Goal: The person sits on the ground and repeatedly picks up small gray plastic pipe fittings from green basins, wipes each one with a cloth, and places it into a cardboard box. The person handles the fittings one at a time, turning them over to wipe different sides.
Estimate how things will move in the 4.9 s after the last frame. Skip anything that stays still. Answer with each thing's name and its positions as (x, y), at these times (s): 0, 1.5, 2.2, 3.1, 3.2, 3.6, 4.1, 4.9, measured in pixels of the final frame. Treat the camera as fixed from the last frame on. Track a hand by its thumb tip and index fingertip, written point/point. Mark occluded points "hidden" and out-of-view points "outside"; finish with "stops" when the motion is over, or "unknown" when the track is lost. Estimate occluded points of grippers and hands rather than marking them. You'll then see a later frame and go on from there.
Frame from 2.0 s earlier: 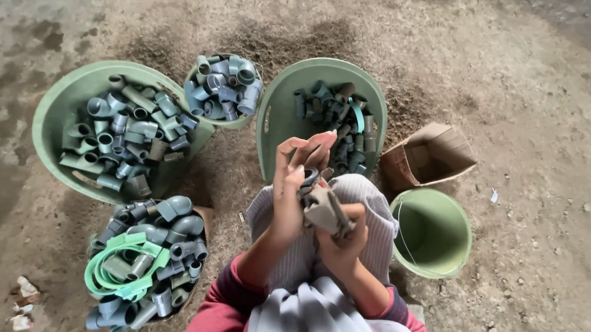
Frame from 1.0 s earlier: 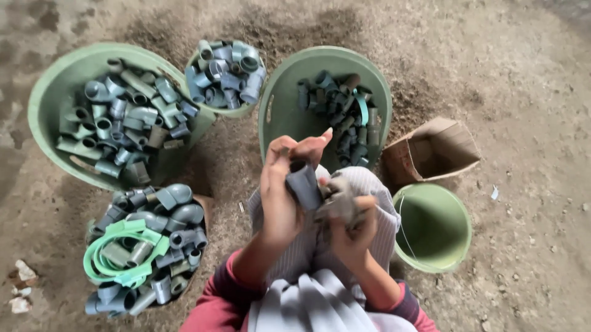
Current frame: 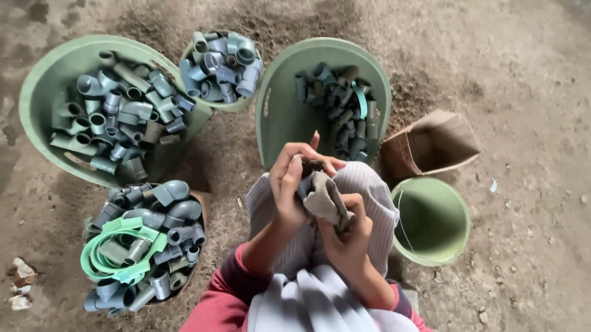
gray-brown wiping cloth: (325, 199) (348, 181) (329, 198) (352, 221) (348, 227) (381, 196) (357, 200) (382, 205)
dark gray straight pipe coupling: (306, 186) (321, 197) (307, 180) (328, 195) (326, 199) (310, 200) (327, 193) (347, 185)
left hand: (296, 161)/(315, 161) (328, 175)/(320, 130) (284, 159)/(289, 159) (332, 210)/(331, 159) (325, 214)/(325, 161) (316, 215)/(330, 170) (341, 208)/(346, 190) (343, 198)/(347, 164)
right hand: (322, 211)/(332, 212) (350, 188)/(351, 188) (330, 211)/(340, 183) (356, 197)/(364, 154) (355, 189)/(365, 151) (354, 215)/(359, 198) (357, 200)/(342, 176) (368, 174)/(398, 179)

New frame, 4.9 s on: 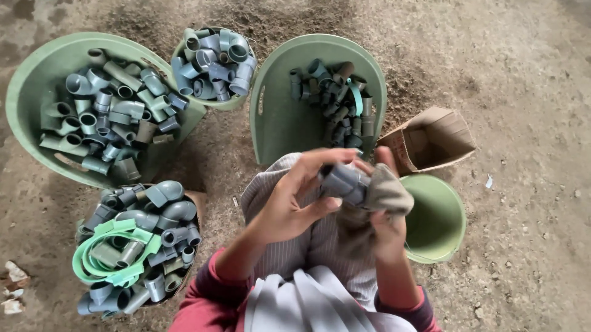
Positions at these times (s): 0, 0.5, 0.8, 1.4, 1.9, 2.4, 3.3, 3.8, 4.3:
gray-brown wiping cloth: (379, 203) (350, 214) (348, 196) (353, 183) (322, 197) (313, 190) (330, 229) (333, 199) (319, 240)
dark gray straight pipe coupling: (344, 184) (323, 183) (314, 157) (314, 176) (313, 181) (299, 193) (314, 195) (307, 201) (304, 195)
left hand: (339, 198)/(342, 163) (325, 187)/(325, 160) (314, 173)/(302, 137) (295, 171)/(301, 163) (292, 172)/(309, 176) (274, 173)/(295, 179) (328, 210)/(335, 188) (314, 187)/(322, 185) (274, 180)/(306, 164)
right hand: (365, 172)/(394, 177) (355, 192)/(343, 173) (340, 202)/(338, 190) (343, 179)/(343, 150) (325, 206)/(320, 183) (314, 202)/(313, 193) (330, 189)/(327, 180) (323, 195)/(331, 181) (318, 211)/(311, 198)

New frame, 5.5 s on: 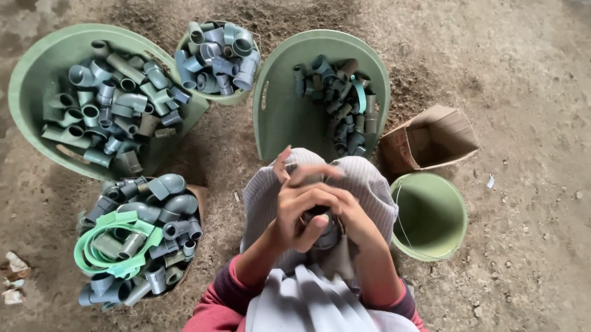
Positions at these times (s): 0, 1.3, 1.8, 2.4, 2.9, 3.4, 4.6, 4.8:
gray-brown wiping cloth: (338, 254) (260, 222) (155, 222) (156, 208) (348, 109) (336, 69) (322, 103) (324, 131)
dark gray straight pipe coupling: (321, 227) (130, 235) (47, 219) (81, 203) hidden hidden (113, 203) (113, 203)
blue-gray elbow pipe fitting: (322, 66) (322, 66) (322, 66) (322, 66) hidden hidden (307, 127) (303, 129)
left hand: (322, 223)/(342, 212) (212, 210)/(209, 193) (107, 202)/(99, 190) (120, 193)/(119, 194) (247, 129)/(245, 125) (320, 77)/(320, 72) (302, 125)/(298, 116) (300, 127)/(292, 119)
right hand: (323, 194)/(319, 199) (242, 202)/(242, 195) (115, 209)/(128, 199) (117, 202)/(138, 203) (338, 85)/(338, 76) (327, 78)/(328, 74) (334, 117)/(321, 94) (327, 149)/(314, 140)

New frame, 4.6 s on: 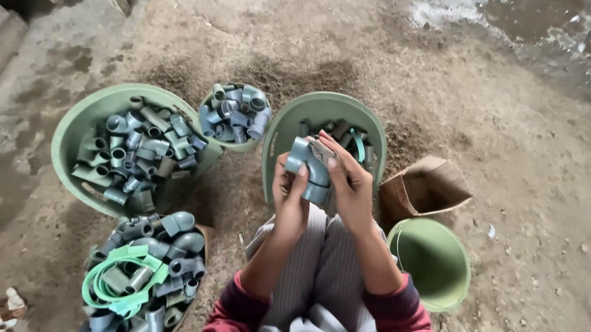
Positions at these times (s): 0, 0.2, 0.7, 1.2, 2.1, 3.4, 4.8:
gray-brown wiping cloth: (321, 150) (323, 173) (346, 171) (353, 200) (326, 200) (325, 201) (349, 210)
blue-gray elbow pipe fitting: (309, 170) (306, 172) (321, 179) (354, 173) (303, 194) (298, 173) (308, 214)
left hand: (305, 168)/(302, 161) (303, 170)/(297, 164) (311, 172)/(299, 149) (288, 185)/(332, 157) (301, 191)/(291, 165) (306, 162)/(288, 148) (292, 234)/(296, 202)
right hand: (331, 162)/(321, 143) (326, 188)/(315, 180) (340, 176)/(345, 151) (383, 184)/(397, 162) (326, 208)/(325, 189) (336, 211)/(338, 205) (325, 217)/(347, 191)

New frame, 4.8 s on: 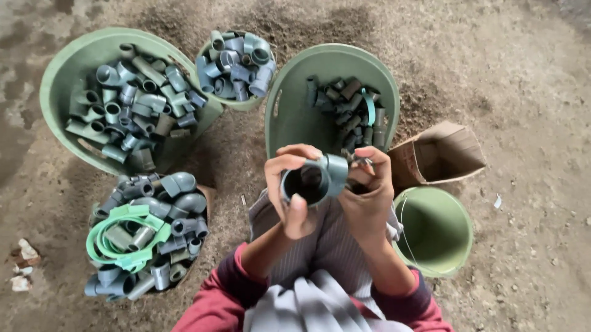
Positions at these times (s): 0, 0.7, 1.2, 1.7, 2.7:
gray-brown wiping cloth: (358, 177) (377, 179) (348, 204) (303, 174) (336, 166)
blue-gray elbow pipe fitting: (315, 180) (345, 152) (334, 172) (337, 181) hidden
left hand: (298, 203)/(303, 168) (317, 170)/(316, 168) (310, 163)/(321, 167) (299, 161)/(308, 168) (345, 198)/(351, 202)
right hand: (332, 183)/(358, 156) (363, 167)/(394, 156) (386, 175)/(386, 161) (325, 197)/(345, 157) (329, 193)/(361, 145)

